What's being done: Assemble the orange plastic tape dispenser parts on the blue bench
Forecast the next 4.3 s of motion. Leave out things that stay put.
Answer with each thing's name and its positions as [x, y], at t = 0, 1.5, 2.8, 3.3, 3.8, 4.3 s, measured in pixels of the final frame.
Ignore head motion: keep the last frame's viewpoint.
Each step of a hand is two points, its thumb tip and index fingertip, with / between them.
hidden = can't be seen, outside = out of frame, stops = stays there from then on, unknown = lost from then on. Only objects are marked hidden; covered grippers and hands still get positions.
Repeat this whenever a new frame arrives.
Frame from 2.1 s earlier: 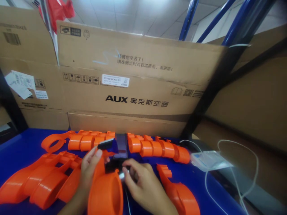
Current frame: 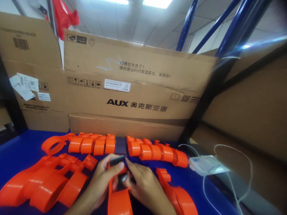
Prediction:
orange tape dispenser body: [119, 198] [115, 200] [106, 195] [112, 199] [109, 194] [95, 191]
black roller: [117, 161] [119, 161] [123, 170] hidden hidden hidden
small metal blade: hidden hidden [109, 152] [121, 161] [132, 153] [126, 180]
left hand: [123, 162]/[123, 159] [122, 161]/[121, 163] [108, 152]/[112, 159] [120, 162]/[120, 162] [114, 157]/[113, 150] [103, 148]/[104, 158]
right hand: [130, 173]/[123, 158] [146, 159]/[142, 156] [123, 168]/[120, 166] [127, 162]/[126, 164] [138, 153]/[137, 157] [131, 176]/[127, 178]

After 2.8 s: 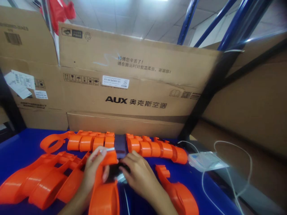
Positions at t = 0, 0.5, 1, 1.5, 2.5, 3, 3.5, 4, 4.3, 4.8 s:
orange tape dispenser body: [104, 192] [111, 196] [108, 191] [94, 188] [132, 158] [164, 177] [198, 196] stops
orange tape dispenser body: [166, 149] [166, 149] [166, 149] [166, 149] [166, 149] [166, 149] [166, 149] [166, 149] [167, 150] [171, 142]
small metal blade: [108, 149] [120, 158] [131, 150] [125, 176] hidden hidden hidden hidden hidden hidden
left hand: [107, 149]/[111, 156] [119, 159]/[119, 159] [113, 154]/[112, 148] [101, 146]/[103, 156] [105, 145]/[108, 143] [114, 152]/[116, 155] stops
right hand: [122, 165]/[119, 163] [125, 159]/[125, 161] [137, 150]/[136, 154] [130, 172]/[126, 175] [138, 164]/[140, 146] unknown

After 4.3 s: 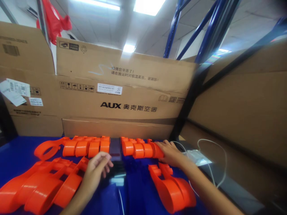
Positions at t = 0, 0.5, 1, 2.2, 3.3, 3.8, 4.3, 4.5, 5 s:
orange tape dispenser body: [157, 150] [160, 142] [148, 143] [118, 184] [111, 188] [103, 188] [95, 187] [106, 188] [110, 190]
blue plastic side plate: hidden hidden [133, 139] [124, 156] [121, 158] [115, 153] [109, 149] [120, 155] [121, 162]
black roller: hidden [157, 130] [145, 119] [118, 151] [114, 151] [108, 149] [101, 146] [111, 152] [112, 159]
left hand: [109, 155]/[111, 158] [109, 155]/[111, 159] [109, 156]/[111, 151] [113, 160]/[113, 150] [111, 157]/[110, 155] unknown
right hand: [161, 157]/[153, 144] [165, 148]/[158, 135] [153, 152]/[149, 128] [124, 158]/[122, 149] [121, 164]/[118, 166] [121, 163]/[118, 161] [117, 167]/[115, 165] [120, 166]/[121, 149] [121, 168]/[119, 155]

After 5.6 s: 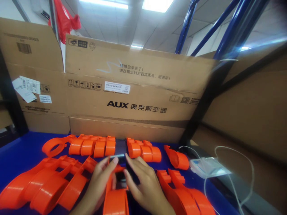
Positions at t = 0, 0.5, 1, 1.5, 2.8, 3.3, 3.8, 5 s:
orange tape dispenser body: [115, 198] [117, 199] [113, 199] [115, 201] [116, 203] [103, 194] [101, 193] [112, 199]
black roller: [117, 158] [116, 159] [114, 159] [117, 163] [119, 165] [129, 157] [120, 167] hidden
small metal blade: hidden hidden hidden hidden hidden [111, 152] [106, 149] [125, 157]
left hand: [118, 157]/[119, 164] [122, 161]/[121, 160] [119, 161]/[117, 161] [123, 165]/[122, 163] [124, 168]/[123, 166] [107, 149]/[114, 160] [102, 147]/[112, 157] [119, 163]/[119, 155]
right hand: [128, 170]/[123, 155] [130, 170]/[123, 156] [133, 171]/[123, 162] [129, 169]/[126, 169] [130, 172]/[124, 159] [136, 161]/[134, 155] [122, 168]/[118, 165] [128, 157]/[127, 159]

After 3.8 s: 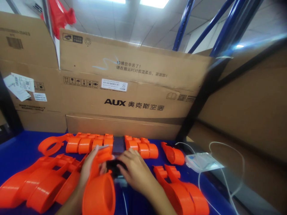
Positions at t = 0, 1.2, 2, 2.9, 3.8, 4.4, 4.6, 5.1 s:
orange tape dispenser body: [99, 189] [110, 195] [95, 190] [108, 170] [164, 144] [162, 151] [163, 154] [163, 154]
small metal blade: [104, 147] [122, 154] [122, 179] hidden hidden hidden hidden hidden
left hand: [100, 144]/[109, 155] [116, 160]/[117, 152] [102, 149]/[103, 147] [97, 146]/[92, 143] [109, 151]/[109, 148] [109, 151]/[110, 149] stops
right hand: [119, 165]/[116, 162] [126, 154]/[124, 156] [128, 174]/[125, 179] [117, 202]/[119, 163] [167, 141]/[170, 137] [162, 148]/[163, 145] [169, 144]/[169, 142] [173, 148]/[174, 150]

